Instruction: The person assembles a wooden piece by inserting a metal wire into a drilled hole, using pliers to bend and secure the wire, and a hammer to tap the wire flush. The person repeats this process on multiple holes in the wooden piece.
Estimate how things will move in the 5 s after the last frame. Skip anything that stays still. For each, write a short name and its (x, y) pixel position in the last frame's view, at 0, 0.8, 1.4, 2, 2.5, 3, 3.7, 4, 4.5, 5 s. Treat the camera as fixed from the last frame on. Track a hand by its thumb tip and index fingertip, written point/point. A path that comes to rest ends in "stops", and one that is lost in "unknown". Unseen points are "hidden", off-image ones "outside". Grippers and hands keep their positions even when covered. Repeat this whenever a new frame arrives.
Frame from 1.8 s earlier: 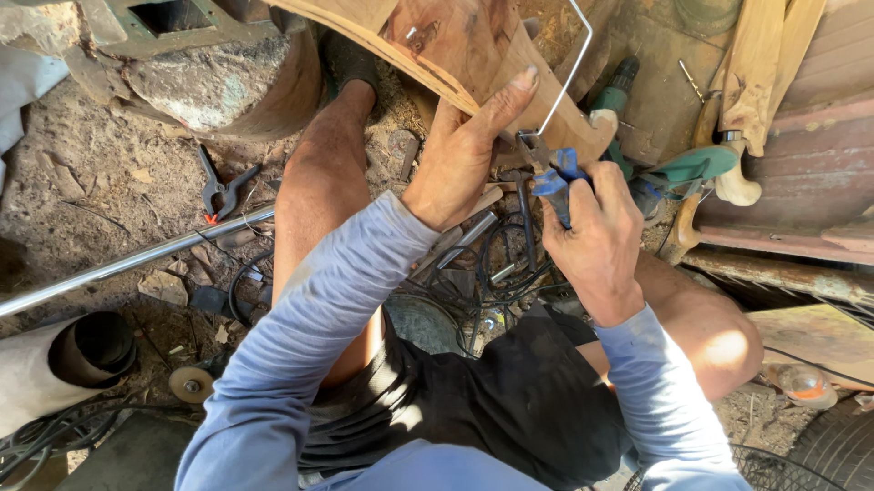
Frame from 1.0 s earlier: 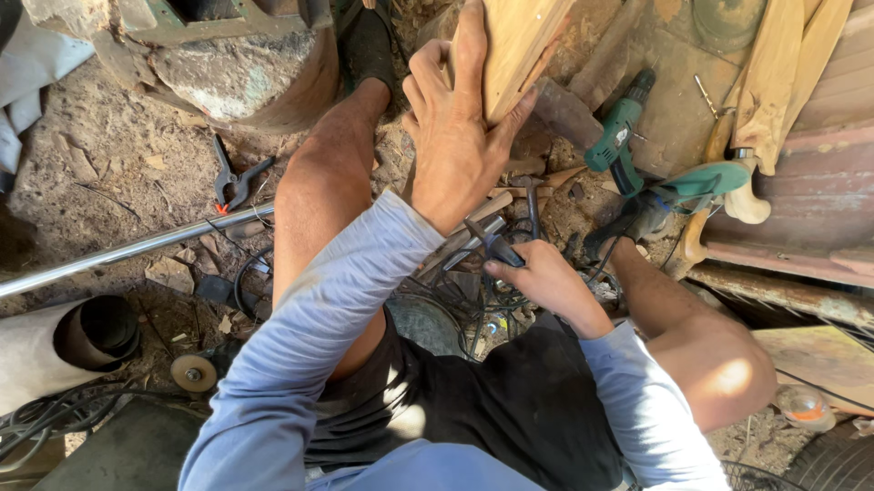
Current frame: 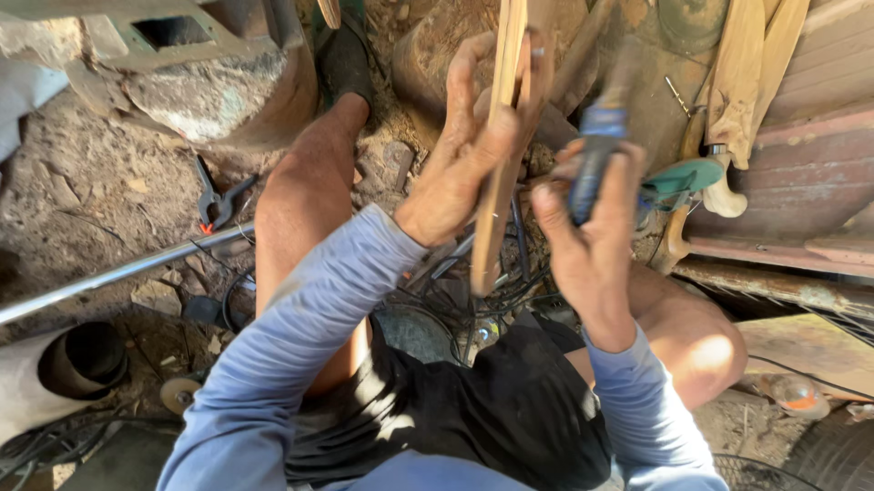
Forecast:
curved wooden piece: (508, 123) (459, 76) (456, 74) (455, 81) (453, 90) (446, 103) (454, 99) (457, 135) (483, 145) (445, 126)
blue-handled pliers: (601, 134) (556, 138) (509, 162) (505, 169) (498, 170) (545, 151) (516, 158) (549, 128) (541, 136) (513, 159)
bent metal wire: (538, 52) (502, 94) (499, 95) (493, 102) (485, 103) (472, 108) (483, 112) (470, 113) (475, 123) (479, 132)
left hand: (518, 136)/(493, 44) (456, 86)/(433, 25) (432, 76)/(413, 25) (435, 77)/(421, 26) (429, 82)/(417, 41) (420, 77)/(421, 39) (426, 76)/(418, 33) (439, 74)/(427, 48) (437, 64)/(438, 66) (453, 95)/(425, 46)
right hand: (532, 184)/(575, 159) (539, 202)/(540, 178) (503, 206)/(505, 167) (508, 210)/(515, 190) (515, 212)/(513, 199) (522, 202)/(536, 182) (509, 198)/(520, 178) (497, 192)/(540, 163) (510, 188)/(540, 166) (488, 198)/(519, 191)

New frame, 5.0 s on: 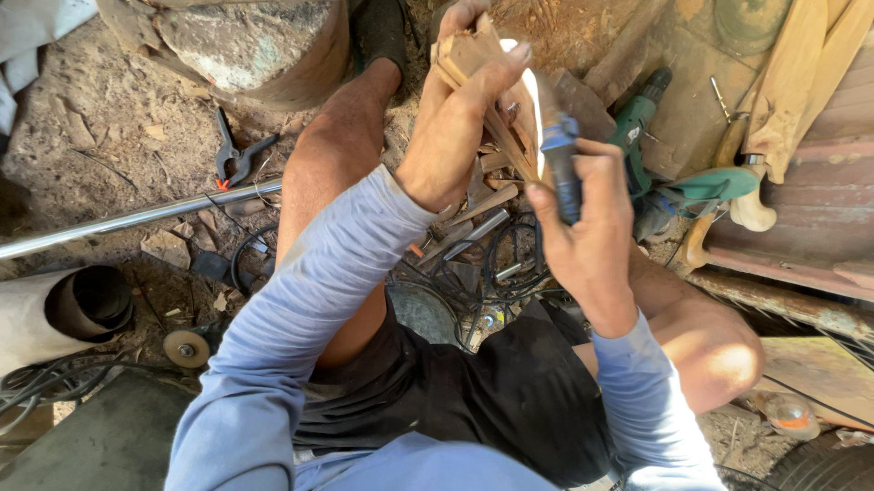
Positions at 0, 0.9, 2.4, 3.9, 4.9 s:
curved wooden piece: (498, 98) (503, 78) (512, 66) (500, 104) (505, 63)
blue-handled pliers: (559, 143) (560, 148) (560, 170) (507, 243) (507, 243)
bent metal wire: (534, 109) (539, 112) (556, 103) (504, 94) hidden
left hand: (516, 64)/(488, 7) (532, 55)/outside (526, 95)/(514, 3) (446, 85)/(445, 75) outside
right hand: (532, 181)/(567, 178) (569, 197)/(577, 180) (541, 199)/(572, 187) (440, 230)/(445, 228) (441, 222)/(442, 210)

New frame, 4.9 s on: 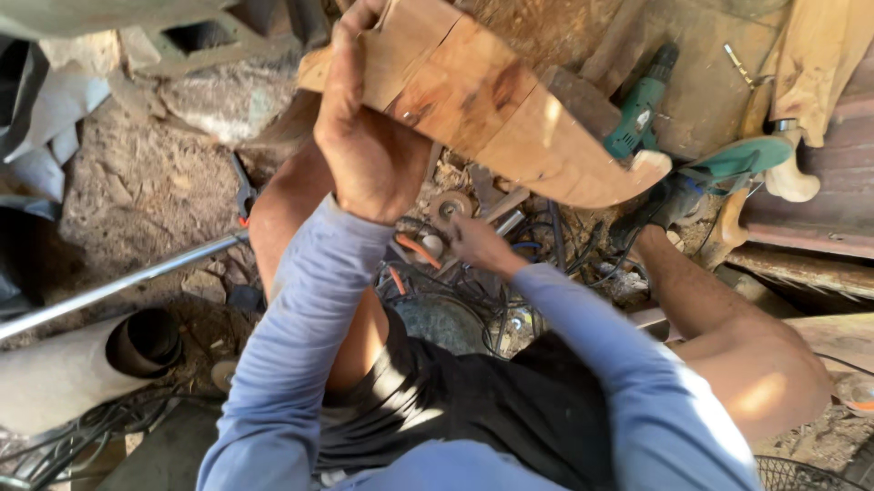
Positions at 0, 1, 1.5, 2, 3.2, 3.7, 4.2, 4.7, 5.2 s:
curved wooden piece: (471, 102) (494, 179) (490, 230) (487, 278) (491, 305) (497, 312) (500, 299) (491, 312) (491, 320)
bent metal wire: hidden (617, 142) (574, 182) (557, 184) (578, 269) (576, 241) (575, 283) (585, 272) (627, 211)
left hand: (333, 45)/(386, 22) (535, 193)/(540, 144) (500, 119)/(557, 153) (513, 139)/(566, 200) (524, 190)/(563, 227) (540, 207)/(572, 228) (542, 206)/(574, 230) (536, 217)/(572, 230) (538, 220)/(572, 237)
right hand: (451, 243)/(452, 230) (605, 156)/(605, 139) (586, 192)/(588, 178) (572, 191)/(584, 198) (588, 228)/(575, 231) (596, 243)/(588, 232) (574, 232)/(574, 241) (594, 250)/(583, 263) (610, 252)/(589, 247)

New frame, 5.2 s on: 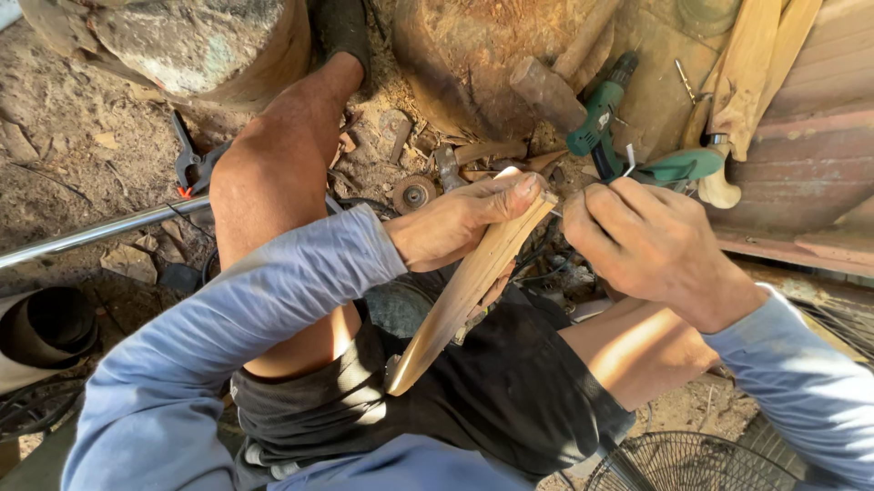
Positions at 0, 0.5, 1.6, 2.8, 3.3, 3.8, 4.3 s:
curved wooden piece: (468, 284) (476, 287) (474, 281) (471, 106) (461, 62) stops
blue-handled pliers: (484, 246) (484, 246) (484, 246) (484, 246) (483, 224) (498, 191) (492, 177)
bent metal wire: (608, 177) hidden (575, 180) (531, 118) (512, 94) stops
left hand: (523, 182)/(550, 206) (539, 228)/(570, 190) (534, 209)/(554, 171) (426, 2)/(507, 61) outside outside/(503, 4) outside
right hand: (588, 217)/(570, 211) (588, 221)/(593, 245) (580, 194)/(577, 213) (493, 227)/(506, 210) (478, 240)/(495, 228) (493, 215)/(514, 198) (495, 205)/(517, 192)

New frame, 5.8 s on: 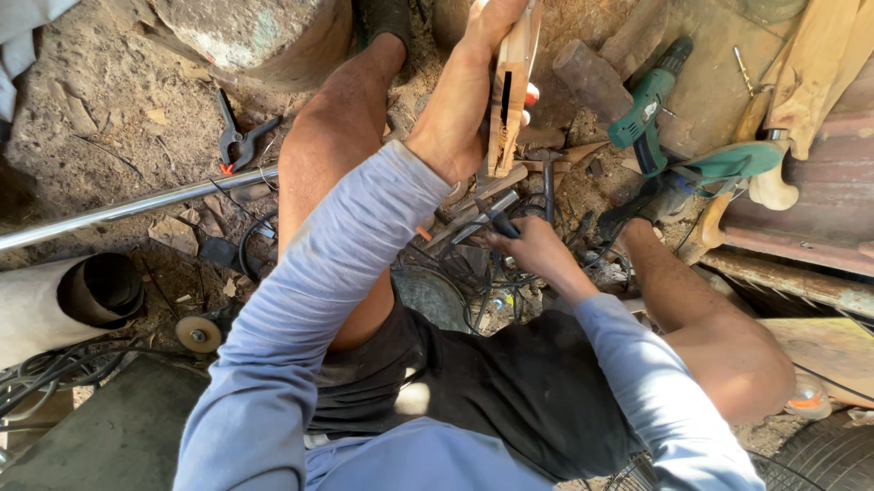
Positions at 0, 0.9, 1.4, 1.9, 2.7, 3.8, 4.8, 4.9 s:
curved wooden piece: (511, 82) (517, 88) (563, 38) (576, 61) (601, 49) (659, 63) (600, 62) (604, 60)
blue-handled pliers: (500, 222) (519, 233) (530, 240) stops
bent metal wire: (534, 41) hidden hidden (592, 188) (582, 192) (597, 237) hidden hidden
left hand: (507, 4)/(533, 55) (478, 28)/(546, 33) (493, 9)/(580, 15) (552, 50)/(578, 4) (596, 140)/(573, 20) (578, 187)/(610, 69) (580, 159)/(573, 50) (577, 156)/(577, 49)
right hand: (492, 239)/(506, 248) (475, 191)/(481, 176) (483, 178)/(484, 157) (641, 147)/(631, 143) (619, 131)/(609, 140) (592, 188)/(574, 187) (580, 170)/(570, 174) (578, 170)/(566, 175)

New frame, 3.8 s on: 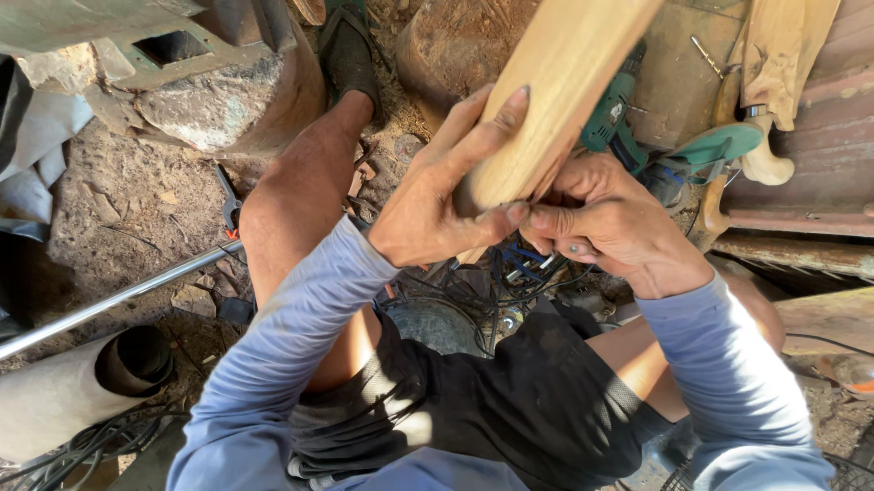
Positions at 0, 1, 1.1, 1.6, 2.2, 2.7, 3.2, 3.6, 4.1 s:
curved wooden piece: (560, 95) (517, 99) (520, 97) (507, 90) (501, 99) (503, 99) (499, 94) (473, 104) (444, 115)
bent metal wire: (546, 261) hidden hidden hidden (526, 173) (524, 178) (523, 161) (521, 148) (520, 133)
left hand: (517, 216)/(514, 109) (518, 188)/(491, 92) (515, 186)/(492, 91) (514, 189)/(474, 86) (508, 176)/(475, 84) (523, 207)/(470, 82) (514, 196)/(464, 87) unknown
right hand: (533, 215)/(518, 215) (523, 198)/(517, 202) (522, 199)/(513, 204) (520, 198)/(508, 200) (537, 177)/(541, 169) (542, 180)/(546, 168) (527, 188)/(532, 175) (528, 187)/(533, 177) (563, 173)/(568, 164)

